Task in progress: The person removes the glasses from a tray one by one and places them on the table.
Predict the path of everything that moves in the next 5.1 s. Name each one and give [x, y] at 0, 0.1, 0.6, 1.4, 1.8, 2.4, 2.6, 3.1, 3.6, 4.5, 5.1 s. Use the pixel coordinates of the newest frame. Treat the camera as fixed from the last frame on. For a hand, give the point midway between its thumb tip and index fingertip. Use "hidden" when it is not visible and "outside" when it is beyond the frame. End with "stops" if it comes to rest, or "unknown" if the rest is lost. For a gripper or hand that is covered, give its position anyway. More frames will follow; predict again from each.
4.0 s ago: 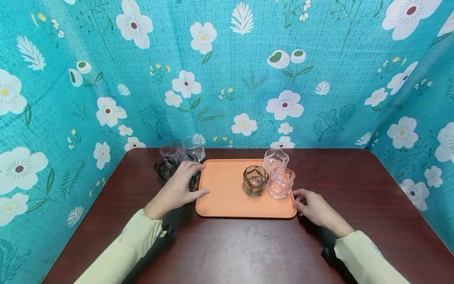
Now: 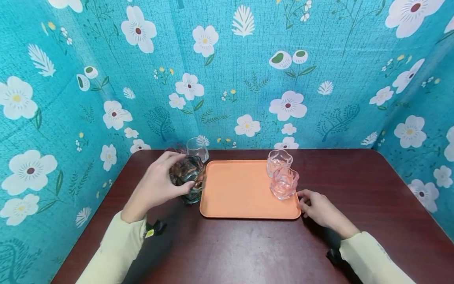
smoky brown glass: [187, 174] [178, 176] [152, 190] [159, 193] [165, 192] stops
left hand: [193, 170] [185, 172] [155, 186] [161, 190] [167, 188] [168, 186] [167, 182] [190, 176] [215, 173] [251, 164] [264, 164]

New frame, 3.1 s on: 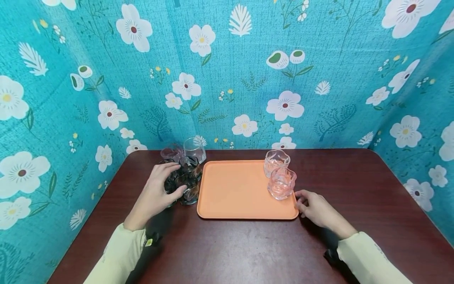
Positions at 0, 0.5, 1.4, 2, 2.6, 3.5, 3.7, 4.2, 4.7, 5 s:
clear faceted glass: [277, 163] [277, 163] [277, 163] [277, 163] [277, 163] [278, 163] [278, 163] [269, 166] [264, 169] [263, 170]
left hand: [187, 176] [213, 173] [248, 164] [262, 165] [277, 163] [284, 159] [284, 158] [274, 160] [270, 163] [268, 164]

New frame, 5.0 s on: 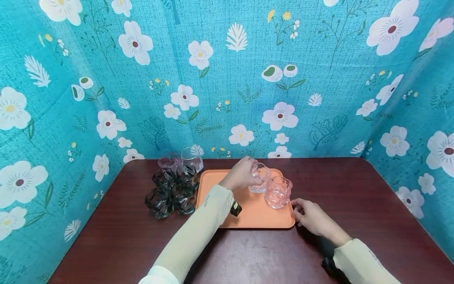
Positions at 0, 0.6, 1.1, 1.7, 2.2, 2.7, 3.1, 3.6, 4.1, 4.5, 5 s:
clear faceted glass: [259, 177] [245, 179] [236, 188] [222, 199] [192, 215] [175, 232] [175, 228] [179, 224] stops
left hand: [264, 172] [250, 174] [241, 182] [227, 195] [199, 211] [181, 227] [180, 224] [182, 220] [183, 219] [183, 216] [197, 207]

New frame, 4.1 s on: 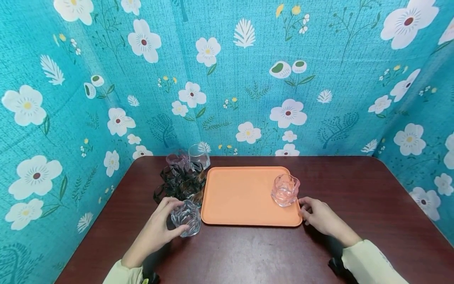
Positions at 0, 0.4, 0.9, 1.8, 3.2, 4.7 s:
pink faceted glass: [285, 190] [285, 190] [285, 190] [285, 190] [285, 190] [264, 183]
left hand: [190, 215] [190, 212] [203, 203] [259, 191] [290, 186] [271, 178]

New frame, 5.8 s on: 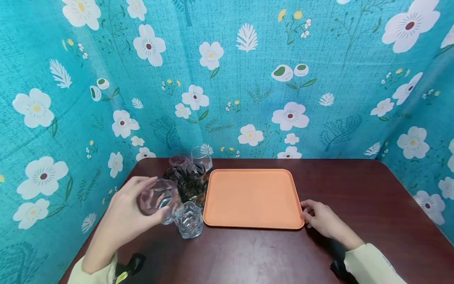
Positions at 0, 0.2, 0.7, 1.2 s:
pink faceted glass: [160, 200] [146, 212] [146, 229] [160, 224]
left hand: [166, 193] [150, 205] [151, 223] [164, 218]

